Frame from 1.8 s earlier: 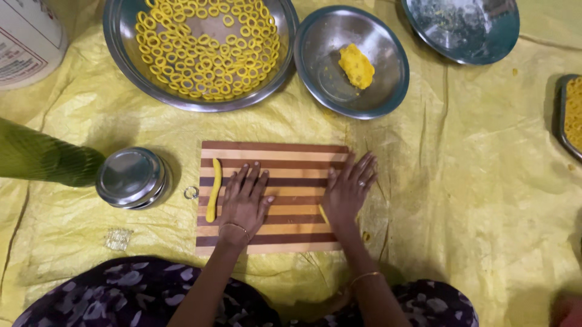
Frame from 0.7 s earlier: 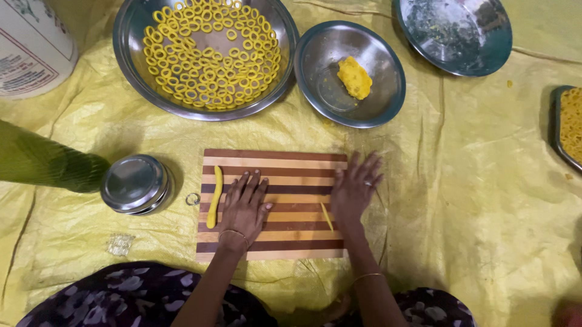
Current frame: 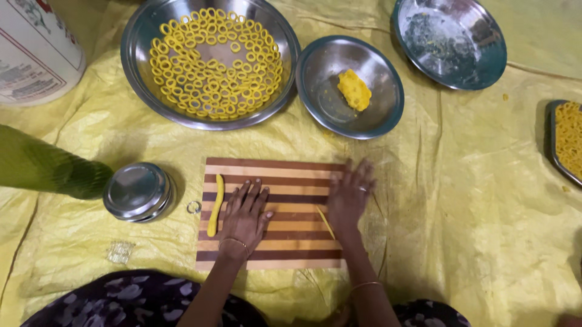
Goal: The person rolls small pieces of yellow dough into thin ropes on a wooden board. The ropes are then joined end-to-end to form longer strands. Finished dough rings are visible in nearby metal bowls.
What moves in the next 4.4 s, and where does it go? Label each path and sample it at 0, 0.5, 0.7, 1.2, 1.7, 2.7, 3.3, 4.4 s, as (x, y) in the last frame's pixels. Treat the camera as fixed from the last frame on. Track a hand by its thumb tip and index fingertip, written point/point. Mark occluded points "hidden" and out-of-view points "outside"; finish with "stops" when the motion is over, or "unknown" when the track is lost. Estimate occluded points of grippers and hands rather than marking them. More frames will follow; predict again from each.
thin yellow dough strand (ring piece): (326, 223) (325, 219) (325, 218) hidden hidden (320, 222) (317, 220) (287, 278)
left hand: (269, 210)/(265, 188) (270, 210)/(266, 188) (270, 210)/(266, 187) (270, 211)/(266, 188) (270, 210)/(265, 188) (270, 211)/(264, 189) (261, 268)/(262, 250) (274, 285)/(277, 279)
right hand: (332, 177)/(350, 159) (285, 202)/(301, 179) (335, 175)/(354, 158) (291, 197)/(310, 176) (283, 205)/(298, 183) (341, 182)/(355, 165) (329, 234)/(331, 231) (300, 288)/(295, 280)

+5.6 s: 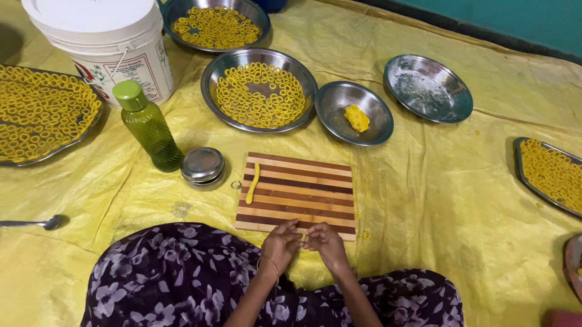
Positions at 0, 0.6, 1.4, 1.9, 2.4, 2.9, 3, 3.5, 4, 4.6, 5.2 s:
thin yellow dough strand (ring piece): (303, 242) (295, 233) (293, 229) (293, 234) hidden hidden hidden hidden hidden hidden hidden
thick yellow dough rope: (254, 183) (254, 183) (254, 183) (254, 183) (254, 183) (254, 183) (254, 183) (254, 183) (260, 172) (307, 197) (297, 191)
left hand: (297, 243)/(302, 235) (288, 231)/(293, 231) (290, 233)/(295, 229) (295, 238)/(294, 233) (267, 138)/(264, 140) (259, 93)/(263, 91) (259, 92)/(263, 92) (283, 114)/(288, 107) (271, 169)/(261, 152) (305, 191)/(301, 169) (309, 192)/(305, 168)
right hand: (307, 238)/(308, 232) (336, 221)/(327, 211) (329, 228)/(322, 217) (326, 215)/(319, 205) (325, 190)/(318, 180) (324, 190)/(316, 181) (324, 189)/(317, 181) (327, 190)/(320, 179) (326, 187)/(321, 176) (312, 194)/(311, 182) (313, 195)/(314, 187)

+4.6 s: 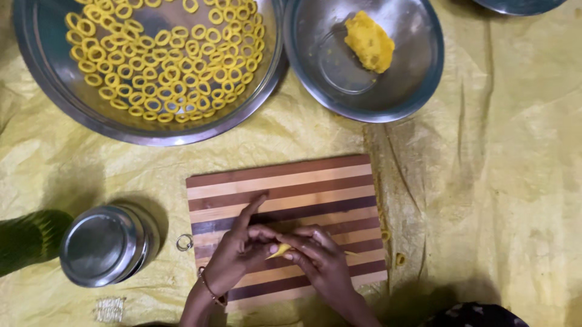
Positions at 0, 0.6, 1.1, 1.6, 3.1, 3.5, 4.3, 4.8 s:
thick yellow dough rope: (281, 250) (263, 251) (231, 228) hidden (212, 245) stops
thin yellow dough strand (ring piece): hidden hidden (335, 215) (340, 261) hidden hidden outside hidden
left hand: (274, 250)/(262, 197) (282, 251)/(269, 199) (226, 218)/(215, 189) (226, 263)/(226, 245) outside outside outside outside
right hand: (287, 255)/(282, 236) (290, 251)/(289, 240) (336, 221)/(333, 205) (346, 269)/(350, 255) outside outside outside outside

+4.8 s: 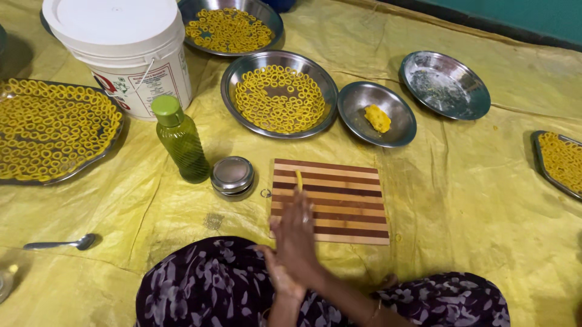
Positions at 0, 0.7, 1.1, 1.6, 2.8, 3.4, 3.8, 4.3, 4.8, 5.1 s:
thin yellow dough strand (ring piece): hidden hidden (274, 247) hidden (339, 205) (336, 208) (344, 225) (339, 220) (333, 214) (330, 211)
left hand: (258, 246)/(286, 219) (263, 241)/(290, 212) (250, 232)/(281, 207) (303, 223)/(295, 208) (319, 231)/(297, 200) stops
right hand: (263, 228)/(279, 199) (264, 244)/(275, 219) (278, 217)/(287, 205) (351, 219)/(348, 223) (332, 169)/(344, 152) (328, 169)/(341, 152) (347, 194)/(354, 177) (319, 184)/(325, 165) (327, 197)/(333, 178) (328, 187)/(335, 168)

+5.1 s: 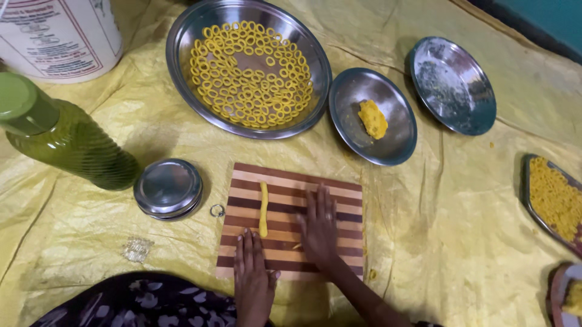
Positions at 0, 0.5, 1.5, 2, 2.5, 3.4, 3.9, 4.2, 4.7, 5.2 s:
thin yellow dough strand (ring piece): (297, 246) (295, 250) (304, 221) (305, 272) (313, 286) (297, 290) (297, 289) (267, 268) stops
left hand: (281, 272)/(255, 232) (278, 271)/(253, 233) (267, 265)/(254, 235) (280, 272)/(283, 251) (295, 296)/(301, 288) (292, 296)/(294, 288) (290, 302)/(290, 291) (260, 275)/(267, 262) (259, 269)/(266, 256) (258, 271)/(266, 264)
right hand: (299, 213)/(311, 188) (294, 227)/(307, 200) (323, 224)/(325, 221) (315, 270)/(313, 260) (339, 292)/(332, 280) (305, 298)/(308, 288) (307, 288)/(308, 276) (301, 229)/(291, 225) (285, 245)/(277, 236) (275, 271)/(271, 259)

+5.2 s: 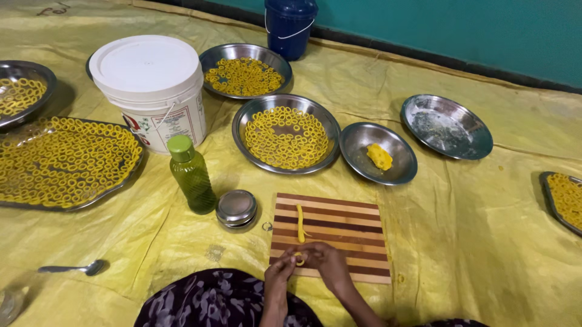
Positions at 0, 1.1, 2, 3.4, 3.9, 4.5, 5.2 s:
thick yellow dough rope: (300, 223) (300, 223) (301, 218) (320, 267) (298, 229) (300, 213) (299, 212)
thin yellow dough strand (ring piece): (298, 259) (281, 125) hidden hidden hidden hidden hidden
left hand: (294, 258)/(300, 256) (275, 213)/(280, 210) (278, 216)/(283, 214) (325, 268)/(325, 272) (299, 235)/(299, 220) (311, 224)/(300, 205) (308, 222)/(294, 203)
right hand: (305, 256)/(302, 248) (287, 127)/(282, 123) (296, 233)/(306, 224) (328, 271)/(328, 266) (358, 242)/(355, 236) (356, 243)/(358, 238) (346, 203)/(361, 189)

